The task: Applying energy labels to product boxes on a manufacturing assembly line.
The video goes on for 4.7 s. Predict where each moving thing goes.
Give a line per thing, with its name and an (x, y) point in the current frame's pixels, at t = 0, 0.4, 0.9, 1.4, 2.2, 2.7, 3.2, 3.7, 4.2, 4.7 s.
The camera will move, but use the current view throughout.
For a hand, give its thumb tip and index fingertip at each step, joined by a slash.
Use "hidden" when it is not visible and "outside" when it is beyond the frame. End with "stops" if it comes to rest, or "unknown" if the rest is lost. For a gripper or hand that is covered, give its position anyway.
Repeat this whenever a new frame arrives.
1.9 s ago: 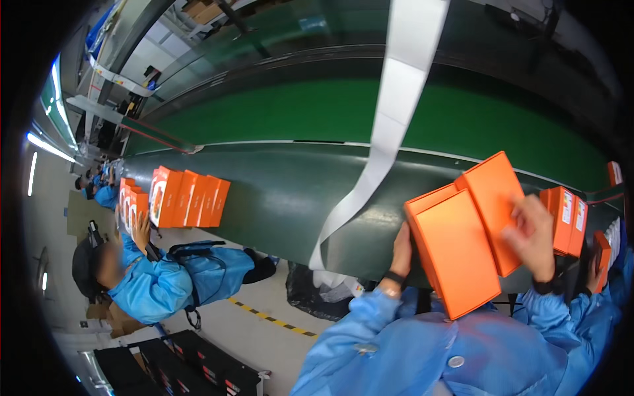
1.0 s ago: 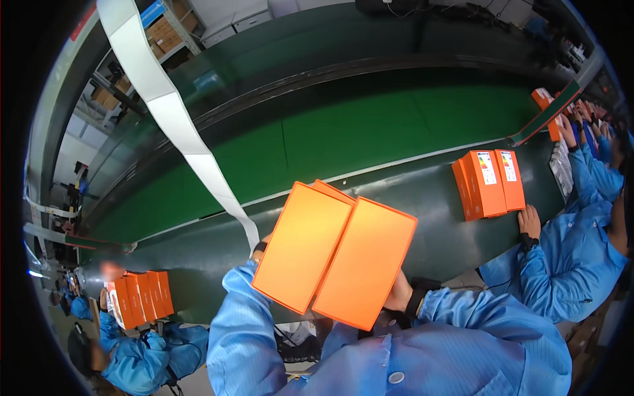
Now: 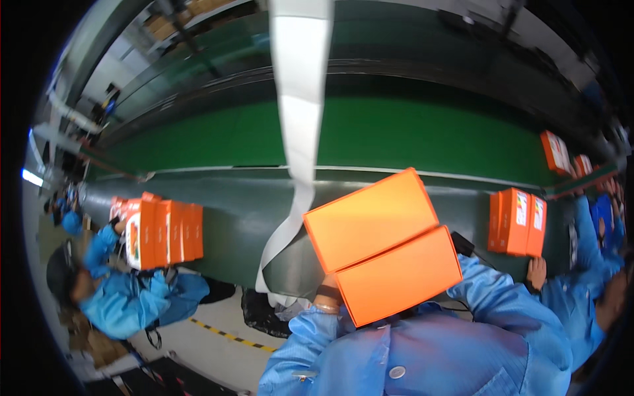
stack of orange boxes: (166, 234) (166, 234) (166, 234) (163, 221) (175, 233) (172, 257) (153, 319) (226, 337) (280, 344) (304, 352)
left hand: (340, 258)/(355, 253) (300, 243)/(303, 236) (142, 222)/(114, 213) (160, 228)/(136, 213) (161, 247)/(134, 234) (159, 285)/(133, 275) (161, 329)/(148, 330) (221, 326)/(216, 312) (288, 334)/(286, 321) (322, 334)/(322, 324)

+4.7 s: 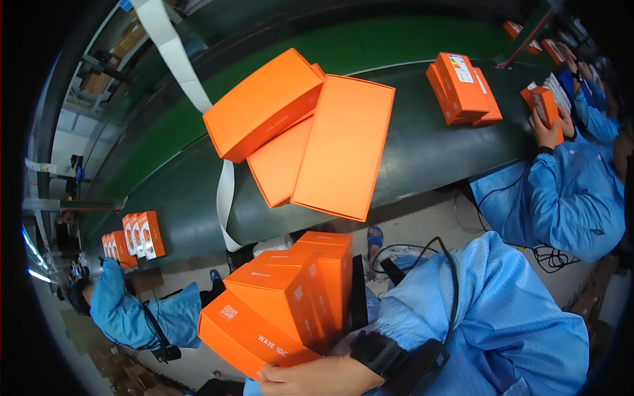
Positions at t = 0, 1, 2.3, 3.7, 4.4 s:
stack of orange boxes: (266, 105) (266, 105) (266, 105) (255, 75) (280, 84)
stack of orange boxes: (334, 150) (334, 150) (334, 150) (269, 109) (282, 126)
stack of orange boxes: (282, 305) (404, 201) (381, 209) (310, 190) (320, 186)
left hand: (304, 283)/(305, 276) (366, 201)/(363, 202) (286, 217)/(295, 206) (237, 107)/(222, 98) (251, 111)/(244, 106)
right hand: outside/(286, 389) (399, 318)/(410, 246) (457, 125)/(433, 132) (360, 88)/(337, 91) unknown

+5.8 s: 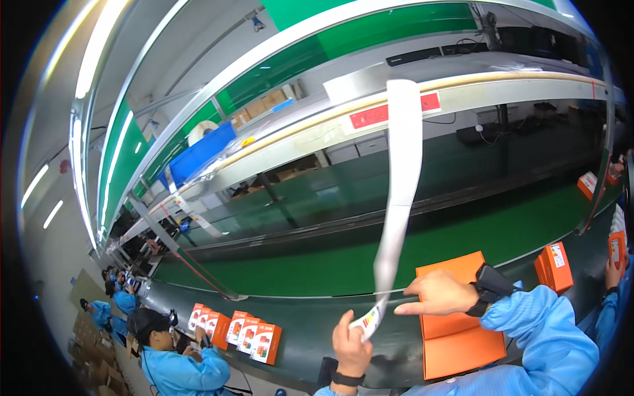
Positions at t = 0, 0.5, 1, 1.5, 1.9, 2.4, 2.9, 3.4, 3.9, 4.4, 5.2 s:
long white label strip: (394, 228) (388, 230) (379, 230) (403, 245) (367, 277) (364, 310) (395, 284) (395, 295) (346, 262) (382, 243) (383, 247)
energy label sticker: hidden hidden hidden hidden hidden (384, 371) (409, 359) (407, 366) (456, 282) (429, 286) (428, 289)
energy label sticker: hidden hidden hidden hidden hidden (369, 327) (396, 319) (396, 326) (345, 290) (389, 285) (394, 286)
energy label sticker: hidden hidden hidden hidden hidden hidden (378, 277) (382, 286) (333, 262) (381, 251) (383, 258)
left hand: (361, 335)/(361, 328) (373, 377)/(369, 364) (386, 388)/(387, 380) outside (376, 390)/(374, 389) (378, 357)/(384, 357) (403, 349)/(413, 345) (395, 342)/(410, 339) (350, 302)/(362, 296) (408, 295)/(407, 293) (414, 296)/(413, 292)
right hand: (398, 313)/(415, 296) (379, 339)/(388, 337) (400, 375)/(389, 374) (375, 90)/(387, 83) (313, 146)/(312, 120) (390, 346)/(394, 346) (417, 346)/(414, 326) (418, 354)/(416, 345) (452, 271)/(443, 261) (424, 279)/(410, 255) (429, 278)/(412, 254)

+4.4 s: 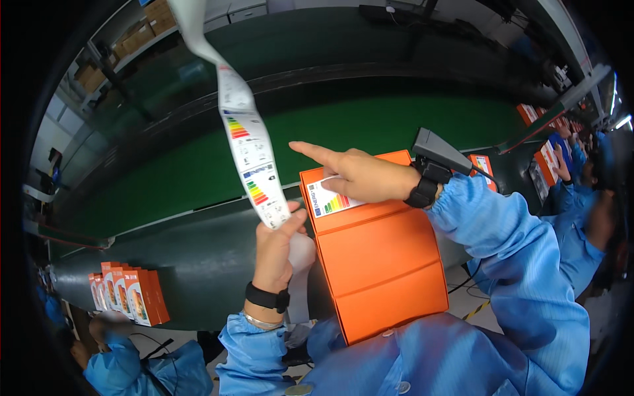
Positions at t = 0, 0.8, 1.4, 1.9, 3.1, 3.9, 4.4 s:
long white label strip: (241, 129) (240, 144) (232, 143) (226, 142) hidden (196, 160) (248, 176)
energy label sticker: (335, 196) (331, 191) (322, 197) (367, 180) stops
energy label sticker: (266, 196) (275, 200) (272, 201) (266, 197) hidden (402, 235) (360, 248)
energy label sticker: (247, 139) (250, 151) (243, 154) (237, 153) hidden (232, 218) (267, 208)
left hand: (301, 213)/(299, 206) (313, 215)/(308, 205) (312, 213)/(304, 205) (307, 212)/(300, 205) (248, 221)/(267, 212) (262, 261)/(267, 209) (327, 253)/(325, 254)
right hand: (327, 185)/(298, 142) (334, 183)/(302, 142) (323, 198)/(295, 160) (349, 164)/(336, 135) (330, 227)/(316, 233) (404, 235)/(382, 198) (361, 238)/(339, 190)

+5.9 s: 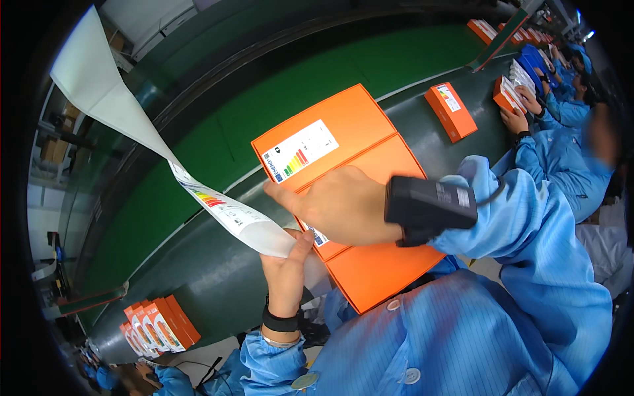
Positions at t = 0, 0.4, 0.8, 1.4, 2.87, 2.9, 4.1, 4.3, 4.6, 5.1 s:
long white label strip: (183, 178) (182, 174) (198, 112) (153, 117) (99, 244) (96, 244) (236, 175) stops
energy label sticker: (317, 235) (334, 204) stops
energy label sticker: (220, 206) (222, 203) (231, 192) (243, 248) (400, 297) (397, 289) (364, 272) (362, 272) (354, 275) (357, 266)
left hand: (309, 233)/(304, 237) (307, 229)/(302, 234) (306, 238)/(300, 235) (186, 210)/(217, 196) (176, 293)/(184, 267) (190, 303)/(198, 276) (346, 291)/(344, 288) (345, 291)/(343, 289) (343, 278)/(339, 285) (346, 280)/(342, 291)
right hand: (318, 219)/(280, 185) (304, 202)/(275, 181) (255, 240)/(275, 190) (252, 226)/(207, 164) (407, 286)/(360, 288) (404, 273)/(354, 277) (365, 254)/(309, 246) (364, 254)/(309, 248) (361, 261)/(310, 252) (367, 247)/(346, 217)

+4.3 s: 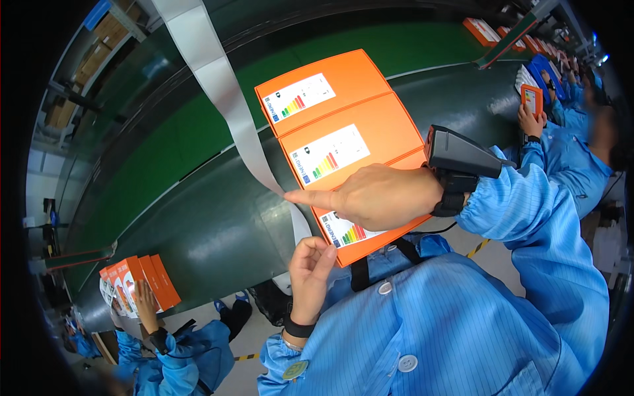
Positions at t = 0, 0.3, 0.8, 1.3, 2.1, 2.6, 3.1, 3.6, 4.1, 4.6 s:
energy label sticker: (351, 229) (342, 232) (345, 223) (352, 247) (278, 73) (290, 53) (445, 86) (442, 125) (469, 95) (493, 90)
small bunch of orange boxes: hidden hidden (376, 206) (381, 222) (323, 73) (342, 62) (463, 106) (455, 137) (474, 111) (491, 106)
left hand: (331, 248)/(329, 246) (331, 233)/(326, 241) (333, 235)/(328, 248) (343, 265)/(295, 219) (236, 96)/(258, 87) (237, 68)/(267, 46) (433, 67)/(431, 77) (445, 107)/(438, 102) (164, 230)/(161, 178) (173, 154)/(148, 141)
right hand: (354, 210)/(299, 196) (350, 218)/(300, 201) (358, 202)/(340, 166) (431, 199)/(428, 147) (371, 39)/(350, 41) (408, 34)/(357, 36) (494, 117)/(477, 106) (477, 156)/(475, 151) (496, 134)/(488, 127) (519, 124)/(515, 119)

